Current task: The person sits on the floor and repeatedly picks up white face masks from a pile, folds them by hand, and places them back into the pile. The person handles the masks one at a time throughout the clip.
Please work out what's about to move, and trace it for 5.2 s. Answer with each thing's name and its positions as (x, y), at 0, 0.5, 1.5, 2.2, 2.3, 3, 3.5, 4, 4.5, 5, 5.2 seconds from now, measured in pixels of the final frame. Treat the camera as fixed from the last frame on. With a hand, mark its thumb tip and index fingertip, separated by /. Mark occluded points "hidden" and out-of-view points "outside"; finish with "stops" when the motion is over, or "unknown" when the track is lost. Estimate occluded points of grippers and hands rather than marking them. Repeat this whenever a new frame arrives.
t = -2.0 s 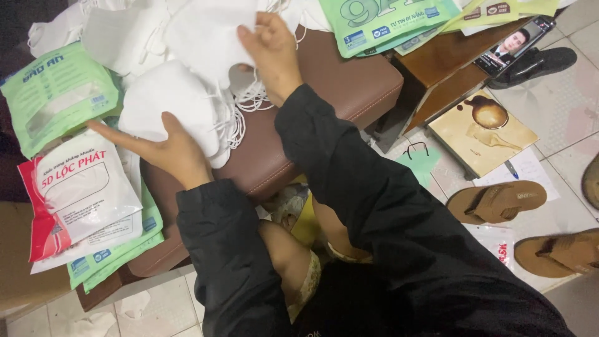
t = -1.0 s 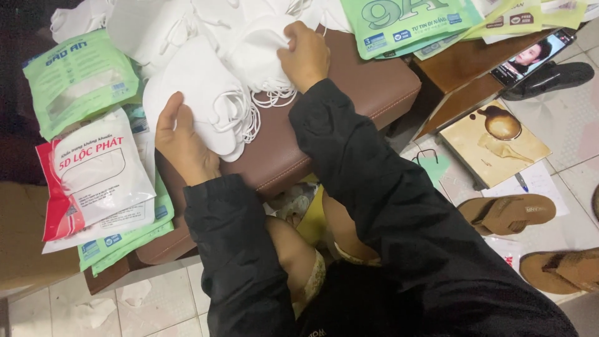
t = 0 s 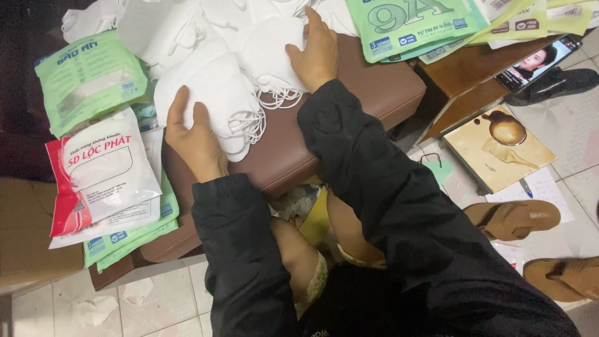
white face mask: (271, 51) (275, 50) (272, 56) (211, 89) (209, 91) hidden hidden hidden hidden hidden hidden
white face mask: hidden hidden hidden hidden hidden (274, 53) (255, 45) (221, 78) (217, 83) (210, 82) (212, 87)
left hand: (199, 106)/(184, 90) (199, 107)/(194, 92) (199, 107)/(194, 92) (192, 90)/(206, 84) (190, 89)/(203, 97) (198, 107)/(198, 92) (202, 95)/(197, 86) (213, 94)/(209, 87) (208, 95)/(205, 92) (222, 89)/(166, 79) (214, 100)/(189, 80)
right hand: (291, 44)/(307, 7) (295, 22)/(294, 20) (291, 52)/(294, 23) (211, 109)/(206, 46) (215, 103)/(208, 48) (289, 58)/(314, 6) (267, 29)/(270, 27) (228, 62)/(227, 60) (220, 79)/(215, 59) (229, 81)/(233, 29) (248, 59)/(243, 25)

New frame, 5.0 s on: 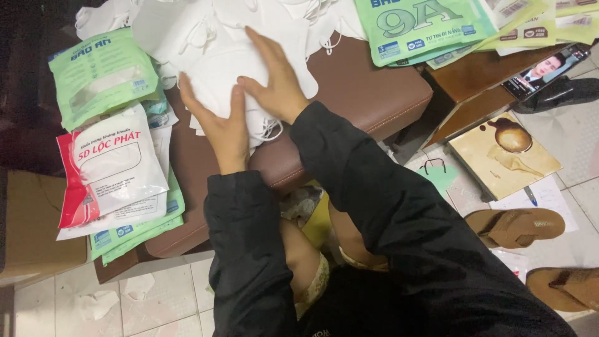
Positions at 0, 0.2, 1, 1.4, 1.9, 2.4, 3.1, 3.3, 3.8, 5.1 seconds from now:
stack of white face masks: (225, 95) (225, 96) (219, 95) (218, 93) (220, 94) (207, 96) (176, 90) (199, 88) (216, 89) (224, 87)
white face mask: hidden hidden hidden (276, 47) (281, 24) (197, 80) hidden hidden hidden hidden
white face mask: hidden hidden hidden hidden hidden hidden (247, 50) (289, 40) (290, 40) (226, 69)
left hand: (234, 87)/(181, 75) (226, 97)/(203, 77) (225, 76)/(218, 72) (207, 100)/(188, 93) (212, 96)/(205, 83) (186, 96)/(193, 96) (162, 106)/(155, 98) (182, 95)/(182, 86) (203, 95)/(201, 89) (213, 81)/(222, 75)
right hand: (241, 79)/(248, 28) (260, 58)/(257, 25) (234, 94)/(225, 84) (284, 49)/(288, 31) (299, 23)/(299, 1) (263, 59)/(259, 47) (262, 58)/(274, 8) (305, 37)/(320, 8) (304, 47)/(325, 20) (255, 59)/(256, 48)

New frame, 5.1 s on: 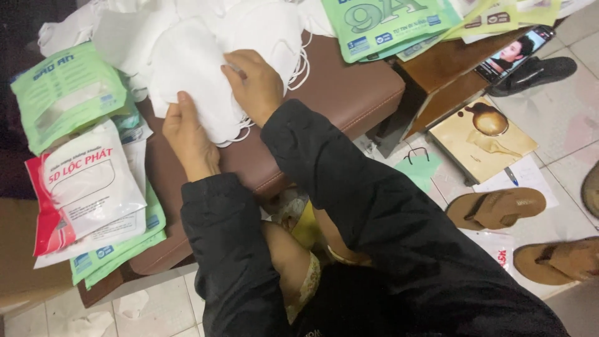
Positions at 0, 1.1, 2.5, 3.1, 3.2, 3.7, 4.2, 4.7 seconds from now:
white face mask: hidden (260, 44) (202, 81) hidden hidden hidden hidden hidden
white face mask: hidden hidden hidden (253, 55) (251, 51) (197, 80) hidden hidden
white face mask: hidden hidden hidden hidden hidden hidden (260, 41) (236, 28)
left hand: (181, 93)/(191, 87) (181, 111)/(110, 112) (201, 101)/(149, 83) (192, 104)/(184, 89) (190, 104)/(183, 89) (193, 91)/(192, 92) (193, 101)/(190, 87) (187, 93)/(187, 87)
right hand: (225, 67)/(225, 56) (268, 39)/(273, 21) (233, 54)/(233, 57) (278, 45)/(276, 44) (277, 36)/(275, 37) (225, 59)/(228, 63) (279, 43)/(294, 15) (275, 15)/(278, 15)

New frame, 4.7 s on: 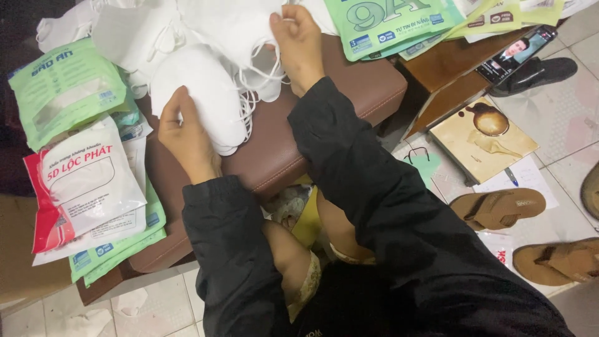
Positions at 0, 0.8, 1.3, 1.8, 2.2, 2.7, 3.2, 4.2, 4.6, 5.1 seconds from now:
stack of white face masks: (198, 98) (201, 105) (194, 103) (196, 98) (184, 96) (184, 101) (132, 102) (185, 101) (190, 104) (196, 110)
white face mask: (234, 28) (199, 69) (208, 44) (190, 80) hidden hidden hidden hidden hidden hidden
white face mask: hidden hidden hidden hidden (250, 48) (218, 51) (117, 93) hidden hidden hidden
white face mask: hidden hidden hidden hidden hidden hidden hidden (254, 53) (255, 47) (195, 94)
left hand: (184, 94)/(184, 88) (177, 96)/(190, 95) (182, 108)/(127, 90) (191, 98)/(183, 82) (168, 103)/(159, 92) (155, 91)/(169, 86) (111, 126)/(111, 118) (172, 102)/(166, 91) (179, 102)/(178, 95) (190, 101)/(184, 94)
right hand: (274, 16)/(276, 16) (237, 54)/(233, 47) (244, 37)/(245, 37) (219, 58)/(221, 69) (269, 43)/(290, 4) (244, 29)/(250, 31) (198, 95)/(225, 46) (270, 46)/(282, 4) (274, 16)/(277, 13) (213, 61)/(219, 56)

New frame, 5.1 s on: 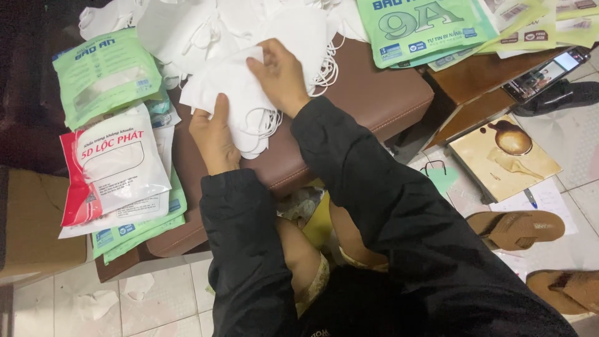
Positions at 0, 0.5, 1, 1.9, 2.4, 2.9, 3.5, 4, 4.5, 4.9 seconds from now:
stack of white face masks: (226, 105) (230, 97) (219, 93) (227, 95) (241, 101) (227, 98) (222, 97) (234, 99) (233, 106) (241, 108)
white face mask: hidden (289, 46) (269, 41) hidden hidden hidden hidden hidden hidden hidden
white face mask: hidden hidden hidden (284, 54) (243, 80) hidden hidden hidden hidden hidden
white face mask: hidden hidden hidden hidden hidden (284, 46) (276, 39) (263, 39) (219, 66) (246, 60)
left hand: (223, 95)/(217, 88) (214, 97)/(174, 100) (206, 96)/(195, 83) (220, 98)/(218, 87) (233, 88)/(234, 92) (219, 102)/(205, 87) (210, 96)/(206, 89) (226, 81)/(230, 80) (224, 89)/(228, 90) (243, 88)/(240, 85)
right hand: (248, 59)/(254, 55) (308, 40)/(328, 5) (309, 18)/(311, 18) (307, 40)/(311, 40) (259, 51)/(264, 51) (290, 59)/(311, 14) (303, 21)/(300, 12) (249, 75)/(258, 46) (252, 66)/(248, 60) (284, 30)/(286, 33)

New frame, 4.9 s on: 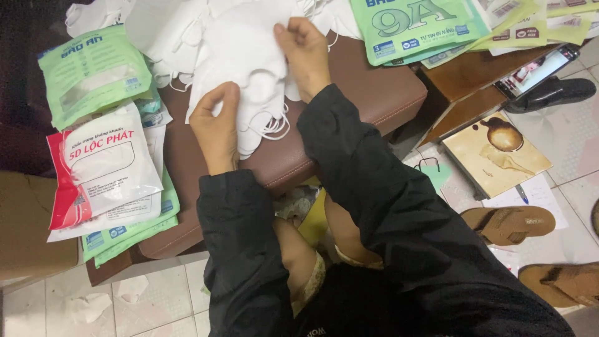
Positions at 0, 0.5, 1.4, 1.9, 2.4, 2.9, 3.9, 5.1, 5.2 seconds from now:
stack of white face masks: (234, 108) (219, 103) (223, 99) (225, 104) (226, 89) stops
white face mask: (239, 58) (224, 71) hidden hidden hidden hidden hidden hidden hidden
white face mask: hidden hidden (276, 46) (231, 67) hidden hidden hidden hidden hidden
left hand: (235, 87)/(233, 84) (200, 83)/(190, 76) (214, 98)/(212, 86) (197, 78)/(216, 89) (209, 89)/(215, 92) (210, 90)/(212, 85) (212, 88)/(214, 86) (212, 88)/(208, 82) (211, 88)/(211, 87)
right hand: (277, 26)/(279, 29) (256, 50)/(262, 57) (295, 38)/(298, 38) (250, 48)/(249, 44) (294, 50)/(315, 14) (302, 10)/(299, 9) (303, 19)/(306, 13) (303, 18)/(308, 23) (315, 2)/(317, 8)

